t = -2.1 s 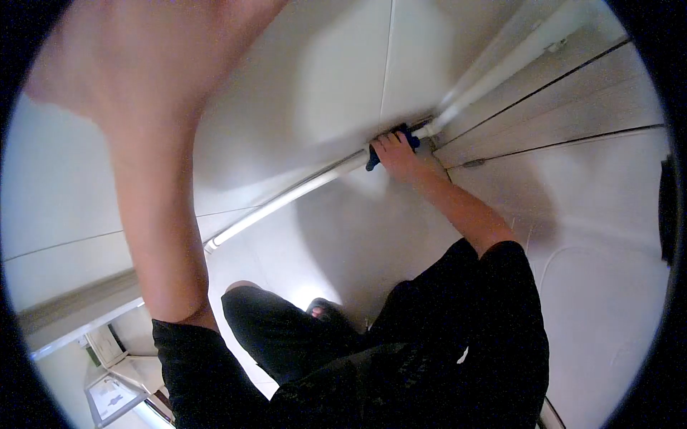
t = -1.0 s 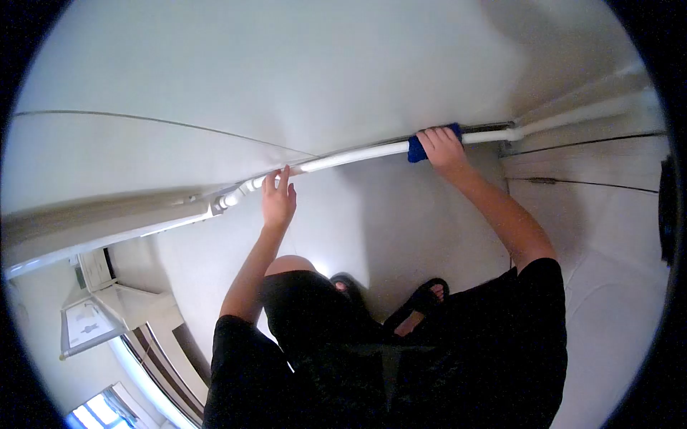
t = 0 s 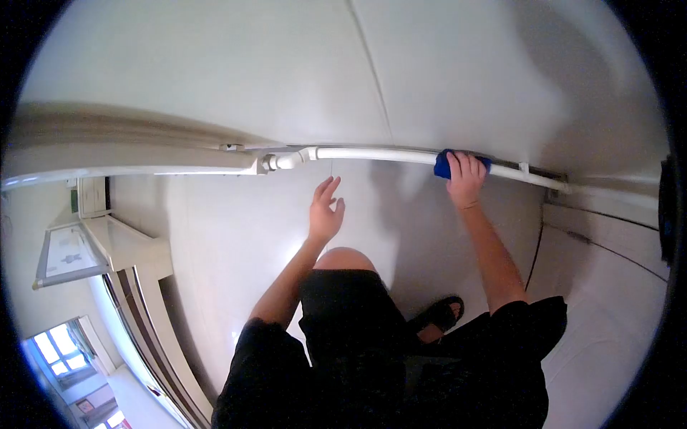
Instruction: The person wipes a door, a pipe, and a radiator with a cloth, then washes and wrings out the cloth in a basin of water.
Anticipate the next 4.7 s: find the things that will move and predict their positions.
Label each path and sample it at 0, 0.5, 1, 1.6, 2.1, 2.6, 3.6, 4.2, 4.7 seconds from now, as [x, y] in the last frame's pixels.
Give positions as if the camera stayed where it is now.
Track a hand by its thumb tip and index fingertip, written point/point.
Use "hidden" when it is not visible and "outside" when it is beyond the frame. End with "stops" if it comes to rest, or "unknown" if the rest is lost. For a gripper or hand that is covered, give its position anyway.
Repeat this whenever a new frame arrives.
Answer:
blue cloth: [462, 164] [364, 157] [320, 167] [295, 169] [304, 161] [328, 162] [259, 169] [218, 218] [220, 221]
left hand: [339, 199]/[339, 178] [337, 202]/[337, 187] [309, 171]/[328, 163] [278, 168]/[292, 159] [276, 165]/[291, 147] [298, 160]/[315, 144] [243, 178]/[251, 158] [198, 225]/[208, 206] [213, 212]/[220, 213]
right hand: [449, 168]/[449, 152] [349, 160]/[347, 147] [314, 180]/[307, 160] [380, 169]/[371, 155] [384, 171]/[373, 157] [386, 177]/[375, 157] [386, 174]/[372, 157] [391, 167]/[374, 155] [394, 167]/[375, 157]

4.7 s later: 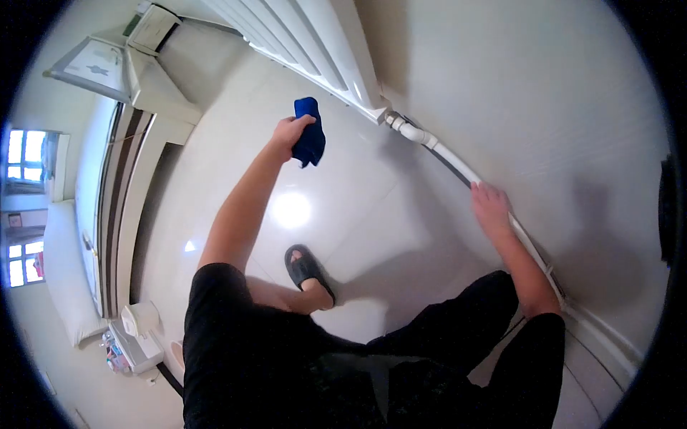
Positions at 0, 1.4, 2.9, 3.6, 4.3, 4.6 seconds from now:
blue cloth: [308, 132] [339, 110] [318, 89] [293, 79] [313, 90] [304, 95]
left hand: [312, 120]/[311, 124] [336, 105]/[345, 101] [306, 80]/[321, 73] [280, 75]/[294, 66] [300, 80]/[315, 75] [290, 86]/[305, 83]
right hand: [480, 202]/[475, 184] [378, 126]/[395, 108] [370, 123]/[386, 105] [370, 125]/[387, 104] [371, 124]/[389, 103] [383, 134]/[401, 113]

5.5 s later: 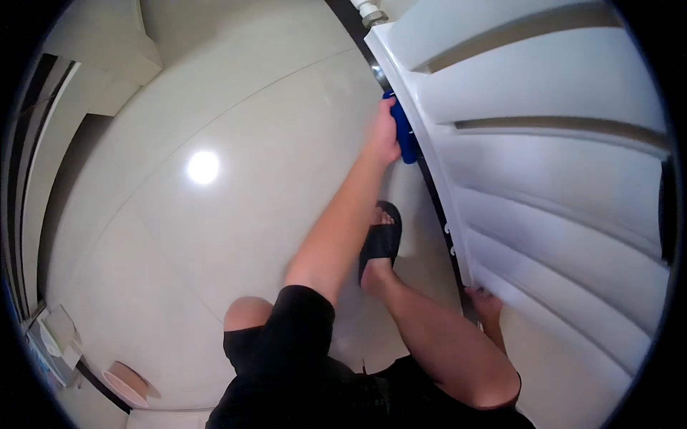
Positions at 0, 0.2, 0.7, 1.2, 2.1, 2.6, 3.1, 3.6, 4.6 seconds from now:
blue cloth: [403, 128] [399, 125] [379, 94] [360, 56] [375, 28] [371, 29] [424, 144] [416, 120] [462, 234]
left hand: [392, 95]/[417, 100] [387, 97]/[411, 97] [364, 69]/[386, 73] [341, 30]/[365, 26] [393, 39]/[382, 16] [387, 39]/[369, 20] [446, 165]/[435, 128] [436, 134]/[404, 100] [471, 250]/[469, 219]
right hand: [467, 292]/[483, 277] [444, 287]/[459, 270] [365, 250]/[381, 229] [358, 251]/[373, 231] [360, 263]/[374, 246] [371, 264]/[385, 250] [465, 294]/[475, 288] [470, 288]/[484, 284] [470, 276]/[487, 261]

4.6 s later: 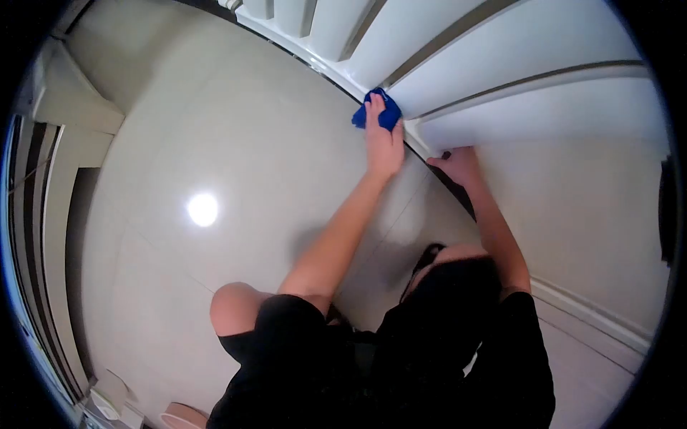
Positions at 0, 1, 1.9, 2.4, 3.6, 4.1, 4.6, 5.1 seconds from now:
blue cloth: [379, 110] [427, 153] [426, 158] [421, 153] [414, 140] [419, 126] [423, 155] [440, 171]
left hand: [398, 121]/[377, 95] [433, 161]/[423, 141] [433, 164]/[418, 144] [428, 158]/[416, 141] [413, 146]/[411, 133] [419, 132]/[411, 119] [426, 167]/[422, 145] [444, 184]/[447, 163]
right hand: [431, 161]/[444, 143] [449, 170]/[454, 151] [449, 171]/[452, 147] [448, 171]/[452, 148] [448, 172]/[452, 146] [448, 172]/[452, 147] [450, 172]/[453, 147] [457, 181]/[458, 155]

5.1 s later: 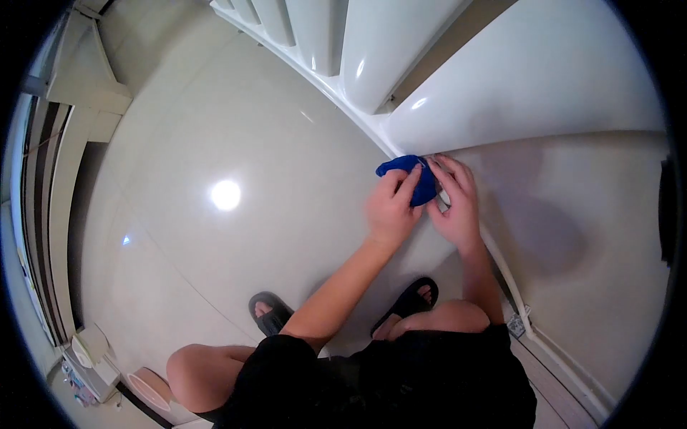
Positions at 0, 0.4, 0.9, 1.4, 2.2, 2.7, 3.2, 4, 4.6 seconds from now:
blue cloth: [411, 178] [416, 180] [414, 179] [401, 175] [376, 143] [375, 141] [340, 114] [325, 72] [280, 121]
left hand: [419, 196]/[419, 167] [442, 186]/[437, 157] [439, 193]/[435, 159] [397, 194]/[409, 166] [383, 161]/[377, 132] [383, 156]/[372, 127] [344, 119]/[333, 96] [327, 76]/[303, 61] [282, 97]/[271, 116]
right hand: [435, 193]/[436, 158] [454, 189]/[449, 157] [449, 193]/[446, 161] [431, 188]/[430, 158] [423, 180]/[422, 157] [423, 182]/[423, 160] [425, 180]/[423, 158] [426, 177]/[426, 161] [428, 178]/[427, 164]

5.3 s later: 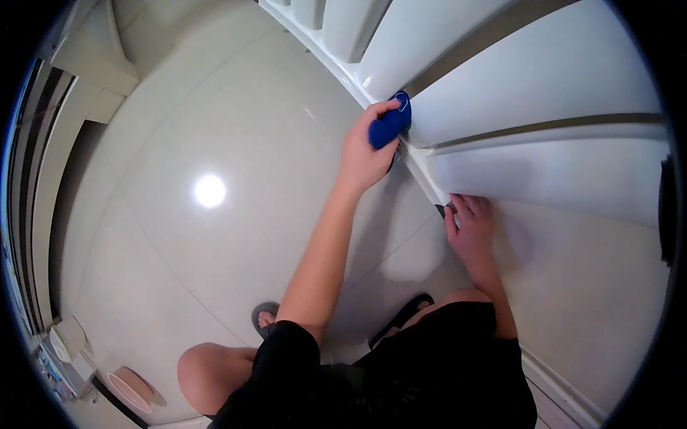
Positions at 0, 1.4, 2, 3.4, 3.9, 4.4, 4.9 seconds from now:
blue cloth: [391, 123] [388, 118] [383, 117] [350, 88] [352, 69] [353, 68] [303, 44]
left hand: [396, 137]/[398, 106] [379, 133]/[391, 107] [371, 142]/[390, 110] [351, 96]/[338, 78] [349, 87]/[349, 57] [347, 84]/[359, 54] [299, 59]/[307, 25]
right hand: [451, 209]/[455, 195] [449, 210]/[455, 195] [443, 211]/[452, 198] [445, 209]/[455, 201] [449, 209]/[458, 201] [447, 209]/[455, 201] [397, 196]/[404, 147]

